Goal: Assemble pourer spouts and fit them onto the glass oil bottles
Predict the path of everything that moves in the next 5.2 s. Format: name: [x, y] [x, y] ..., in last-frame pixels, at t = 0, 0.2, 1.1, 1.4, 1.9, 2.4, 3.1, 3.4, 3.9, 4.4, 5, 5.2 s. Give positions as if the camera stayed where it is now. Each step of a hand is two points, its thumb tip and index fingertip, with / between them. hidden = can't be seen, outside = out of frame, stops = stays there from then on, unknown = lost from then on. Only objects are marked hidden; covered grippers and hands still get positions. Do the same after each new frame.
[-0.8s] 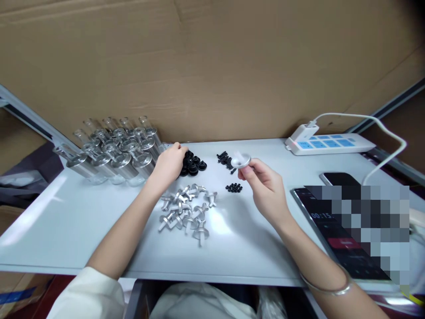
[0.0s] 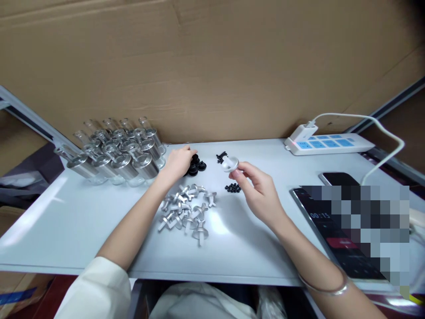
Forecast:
silver pourer spout: [230, 164] [220, 173] [209, 199] [206, 199] [208, 202] [208, 202] [208, 202] [208, 202] [208, 202] [210, 196] [214, 186] [214, 185]
left hand: [189, 157]/[197, 153] [186, 155]/[192, 145] [170, 179]/[179, 177] [164, 172]/[172, 169] [152, 163]/[143, 149] [179, 186]/[183, 174] [238, 285]/[255, 278] [235, 288]/[253, 280] [237, 293]/[253, 281] [231, 272]/[245, 271] [219, 194]/[219, 181] [217, 190]/[210, 177]
right hand: [232, 171]/[227, 174] [224, 180]/[219, 178] [213, 193]/[204, 186] [208, 199]/[198, 193] [217, 187]/[211, 179] [223, 186]/[216, 186] [234, 254]/[225, 250] [222, 193]/[216, 191] [211, 198]/[207, 200] [215, 194]/[211, 195] [215, 190]/[214, 193] [222, 176]/[217, 175]

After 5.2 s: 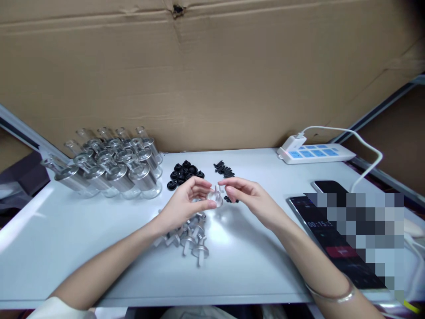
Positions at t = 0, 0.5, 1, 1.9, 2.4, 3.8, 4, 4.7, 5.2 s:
silver pourer spout: [215, 197] [220, 205] [218, 199] [216, 196] [217, 198] [219, 201] stops
small black spout cap: hidden hidden hidden [239, 196] [242, 183] [229, 190] [230, 193] [230, 196] [230, 192]
left hand: [220, 204]/[211, 189] [219, 205]/[217, 205] [221, 208]/[223, 202] [218, 205]/[220, 199] [218, 205]/[223, 199] [218, 202]/[226, 198] [219, 206]/[227, 202] [220, 210]/[230, 206] [217, 204]/[228, 199]
right hand: [224, 188]/[217, 187] [222, 196]/[216, 195] [233, 180]/[226, 181] [243, 200]/[239, 199] [239, 186]/[242, 184] [233, 189]/[224, 189] [231, 191]/[224, 191] [230, 193]/[227, 196] [232, 191]/[211, 189]

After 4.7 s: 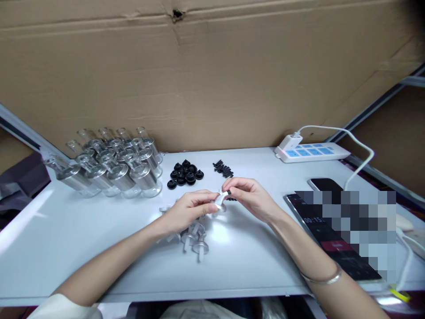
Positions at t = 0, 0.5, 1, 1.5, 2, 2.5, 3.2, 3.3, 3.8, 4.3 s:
small black spout cap: [229, 192] [229, 189] [232, 195] [231, 194] [226, 185] [224, 186] stops
left hand: [220, 206]/[229, 203] [217, 201]/[228, 196] [219, 206]/[224, 214] [219, 207]/[222, 217] [218, 202]/[222, 202] [220, 201]/[204, 188] [221, 204]/[220, 186] [221, 204]/[219, 186] [218, 202]/[220, 193] [218, 204]/[209, 192]
right hand: [229, 190]/[227, 193] [231, 188]/[211, 187] [231, 195]/[216, 191] [230, 194]/[218, 193] [226, 183]/[212, 187] [218, 194]/[217, 199] [218, 194]/[220, 199] [217, 195]/[218, 199] [230, 178]/[227, 181] [216, 194]/[216, 194]

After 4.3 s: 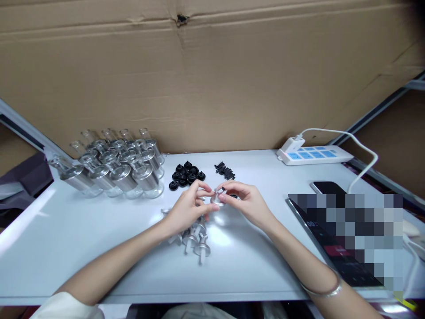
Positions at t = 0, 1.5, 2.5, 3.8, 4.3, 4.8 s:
silver pourer spout: [216, 198] [233, 185] [225, 189] [222, 195] [223, 198] [221, 199]
small black spout cap: [224, 189] hidden [242, 187] [237, 196] [238, 200] [237, 201]
black ribbed stopper: hidden [202, 180] [213, 191] [213, 195] stops
left hand: [220, 206]/[211, 194] [201, 184]/[202, 180] [215, 186]/[207, 189] [212, 198]/[214, 191] [214, 201]/[215, 193] [214, 201]/[216, 195]
right hand: [218, 195]/[218, 196] [234, 177]/[235, 180] [228, 190]/[230, 187] [224, 196]/[222, 198] [223, 199]/[219, 201] [222, 201]/[220, 203]

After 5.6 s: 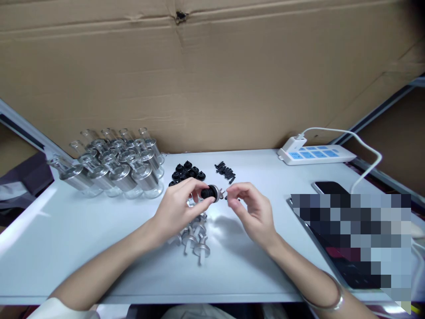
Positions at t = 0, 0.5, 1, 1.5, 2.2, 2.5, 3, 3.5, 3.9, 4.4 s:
silver pourer spout: [218, 193] [222, 190] [217, 190] [217, 192] [218, 193] [215, 194] [214, 198] [213, 199] [213, 201] [215, 196]
black ribbed stopper: [209, 194] [217, 194] [216, 198] [216, 199] [217, 200] [215, 202] [213, 205] [213, 206] [213, 208] [214, 203]
left hand: [211, 197]/[208, 191] [212, 199]/[217, 191] [219, 202]/[214, 194] [220, 203]/[214, 196] [219, 207]/[214, 198] [216, 210]/[210, 201] [211, 216]/[209, 205] [210, 217]/[207, 207] [211, 218]/[207, 209] [213, 209]/[210, 202]
right hand: [225, 198]/[226, 193] [223, 193]/[221, 189] [222, 200]/[218, 192] [220, 206]/[215, 195] [221, 206]/[215, 196] [220, 208]/[213, 198] [220, 212]/[214, 202] [220, 213]/[213, 203] [219, 214]/[214, 208] [219, 209]/[214, 199]

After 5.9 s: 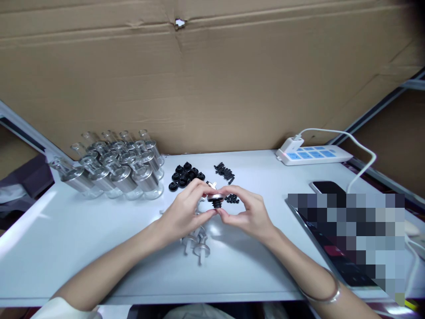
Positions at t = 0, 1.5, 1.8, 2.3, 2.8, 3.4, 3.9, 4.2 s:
silver pourer spout: [214, 193] [216, 191] [212, 186] [218, 195] [222, 203] [220, 201] [222, 207] [222, 207]
small black spout cap: [208, 183] [212, 181] [207, 175] [214, 183] [218, 191] [216, 188] [221, 195] [221, 194]
black ribbed stopper: [216, 203] [216, 203] [213, 197] [218, 208] [221, 215] [218, 213] [219, 218] [220, 218]
thin black tube: [231, 180] [239, 176] [231, 188] [228, 192] [226, 195] [232, 186] [229, 197] [230, 199]
left hand: [215, 208]/[219, 194] [217, 209]/[224, 194] [215, 202]/[220, 189] [220, 215]/[226, 202] [224, 221]/[232, 208] [219, 219]/[214, 178] [217, 222]/[220, 183] [217, 223]/[220, 186]
right hand: [220, 206]/[218, 196] [243, 180]/[234, 181] [234, 180]/[227, 182] [230, 189]/[227, 187] [226, 189]/[222, 190] [234, 180]/[228, 177] [226, 189]/[218, 187] [224, 192]/[222, 192]

